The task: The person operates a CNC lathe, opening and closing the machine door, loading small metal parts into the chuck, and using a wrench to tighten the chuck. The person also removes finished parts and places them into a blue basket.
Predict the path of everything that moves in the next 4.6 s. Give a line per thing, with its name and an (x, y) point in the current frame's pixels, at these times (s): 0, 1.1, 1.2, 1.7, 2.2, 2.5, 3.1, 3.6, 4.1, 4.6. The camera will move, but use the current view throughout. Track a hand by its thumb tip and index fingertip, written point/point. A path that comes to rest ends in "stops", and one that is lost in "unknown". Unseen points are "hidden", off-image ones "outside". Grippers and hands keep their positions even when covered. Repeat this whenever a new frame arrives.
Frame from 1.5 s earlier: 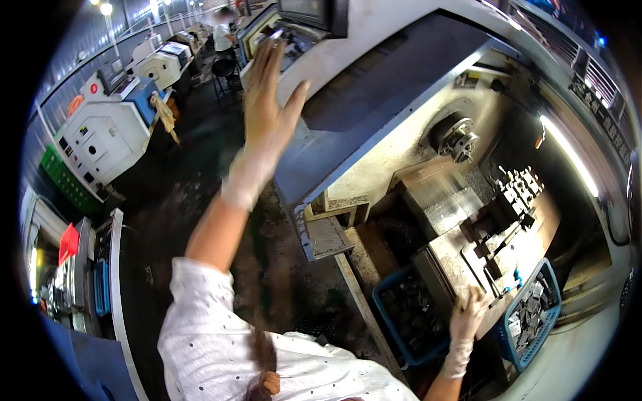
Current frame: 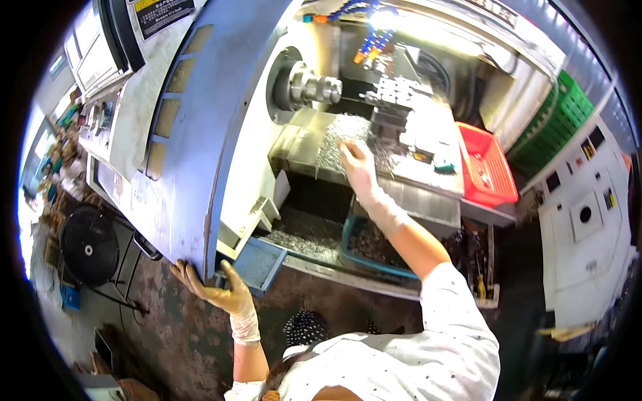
green air blow gun with hose: hidden hidden hidden (468, 263) (489, 259) (358, 151) (325, 120) (325, 118) (338, 121) (458, 268)
small shiny machined part: (338, 91) (338, 91) (338, 91) (338, 91) (338, 91) (338, 91) (338, 91) (338, 91) (359, 99) hidden
left hand: (223, 269)/(184, 269) (205, 276)/(179, 280) (202, 275)/(175, 282) (189, 268)/(161, 270) (195, 268)/(162, 267) (205, 268)/(170, 266) (207, 269)/(180, 269) (208, 268)/(182, 265) (208, 261)/(179, 257) (196, 270)/(164, 270)
right hand: (341, 156)/(339, 152) (336, 127)/(337, 116) (370, 135)/(376, 122) (471, 246)/(486, 241) (498, 251)/(484, 244) (376, 133)/(357, 145) (341, 98)/(327, 110) (343, 97)/(327, 107) (353, 100)/(340, 107) (469, 257)/(462, 257)

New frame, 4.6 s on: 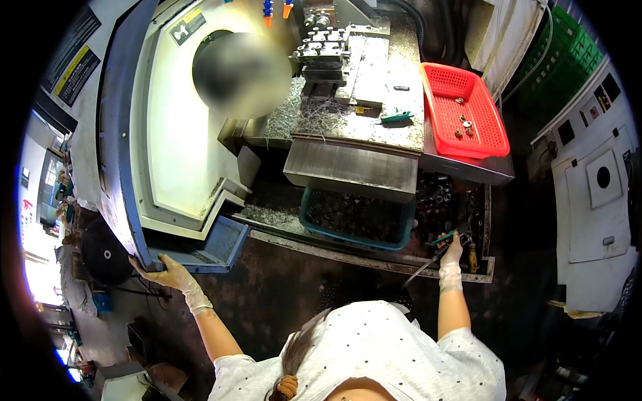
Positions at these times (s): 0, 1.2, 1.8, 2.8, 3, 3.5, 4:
green air blow gun with hose: (445, 242) (323, 140) hidden hidden hidden hidden hidden
small dark metal blank: hidden hidden (382, 221) (318, 223) (241, 154) (275, 59) (248, 64)
left hand: (157, 257)/(130, 260) (157, 257)/(132, 261) (154, 253)/(127, 259) (163, 261)/(138, 267) (164, 263)/(140, 271) (166, 262)/(145, 270) (154, 280)/(132, 279)
right hand: (458, 229)/(450, 228) (344, 126)/(335, 121) (385, 222)/(385, 213) (331, 231)/(331, 223) (258, 160)/(251, 144) (286, 56)/(287, 55) (262, 63)/(270, 58)

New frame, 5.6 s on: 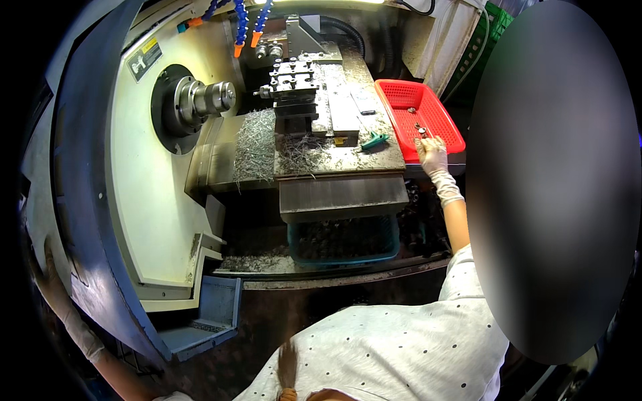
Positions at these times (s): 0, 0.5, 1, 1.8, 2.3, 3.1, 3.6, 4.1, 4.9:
right hand: (416, 143)/(421, 143) (414, 137)/(416, 131) (495, 374)/(493, 375) (530, 376)/(528, 376) (568, 356)/(567, 356) unknown

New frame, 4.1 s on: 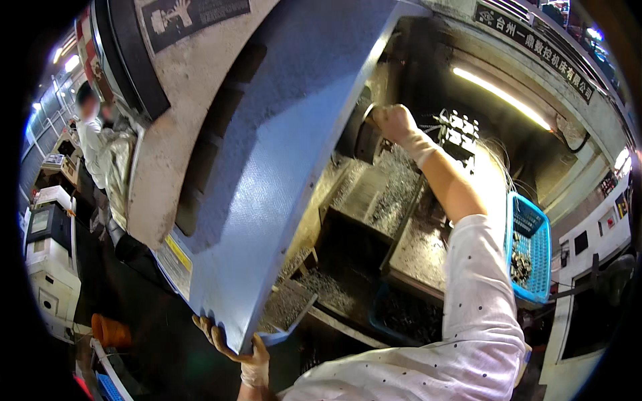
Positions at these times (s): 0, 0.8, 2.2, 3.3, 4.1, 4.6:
machined metal tee fitting: (375, 117) (399, 153) hidden hidden hidden hidden
unmachined metal tee fitting: hidden hidden (405, 311) (399, 152) (386, 120) (396, 120)
left hand: (251, 336)/(214, 327) (251, 330)/(209, 319) (219, 311)/(188, 310) (243, 320)/(213, 318) (250, 325)/(216, 321) (259, 329)/(225, 325)
right hand: (376, 122)/(381, 116) (404, 146)/(398, 146) (405, 312)/(404, 313) (400, 148)/(396, 148) (392, 122)/(392, 114) (390, 121)/(396, 122)

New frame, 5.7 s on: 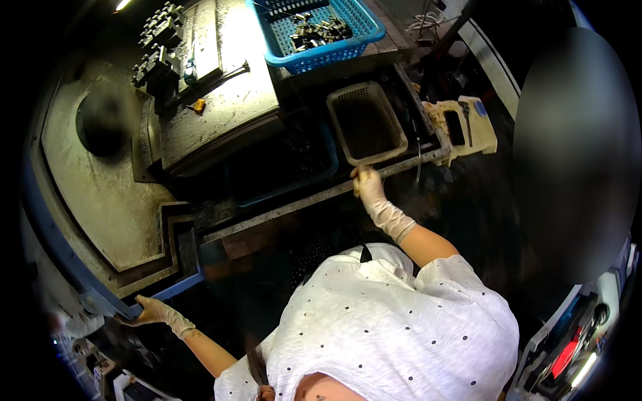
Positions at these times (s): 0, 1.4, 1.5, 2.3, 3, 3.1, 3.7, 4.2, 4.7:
left hand: (133, 298)/(116, 318) (287, 127)/(304, 120) (274, 118)/(292, 117) outside (244, 8)/outside (251, 23)/(265, 0) (244, 18)/(242, 18) outside/(247, 3) outside
right hand: (362, 162)/(354, 172) (297, 171)/(306, 167) (293, 170)/(300, 166) (403, 204)/(408, 202) (389, 195)/(394, 189) (388, 199)/(393, 193) (383, 207)/(388, 200) (356, 108)/(370, 86) (329, 76)/(335, 76)

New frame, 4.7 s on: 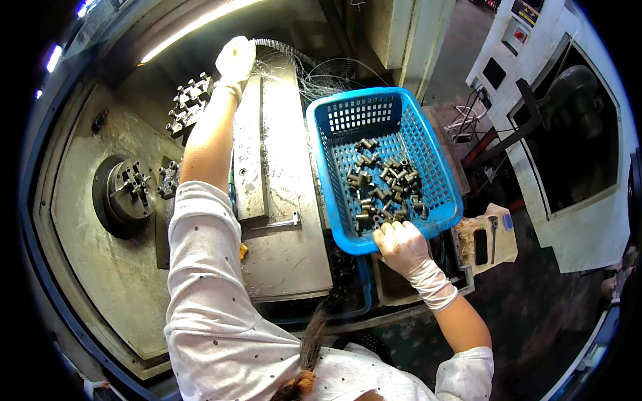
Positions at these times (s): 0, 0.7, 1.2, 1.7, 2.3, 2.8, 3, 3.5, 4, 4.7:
light blue basket of tee fittings: (382, 168) (388, 172) (381, 173) (377, 164) (369, 162) stops
tangle of long metal shavings: (286, 58) (309, 67) (298, 70) (317, 63) (304, 63) stops
curled metal shaving strand: hidden hidden hidden hidden hidden (390, 244) (380, 240) (308, 394) hidden hidden
left hand: (257, 41)/(253, 44) (304, 87)/(311, 64) (321, 93)/(317, 96) (330, 88)/(324, 82) (299, 53)/(306, 34) (135, 360)/(106, 352) (136, 387)/(117, 392) (151, 376)/(130, 378) (161, 380)/(137, 382) (87, 353)/(72, 354)
right hand: (382, 236)/(388, 237) (393, 246)/(395, 245) (390, 247)/(395, 250) (365, 238)/(370, 242) (366, 242)/(370, 213) (394, 253)/(397, 242) (376, 249)/(379, 237) (323, 378)/(317, 377) (244, 353)/(230, 343) (227, 377)/(217, 359)

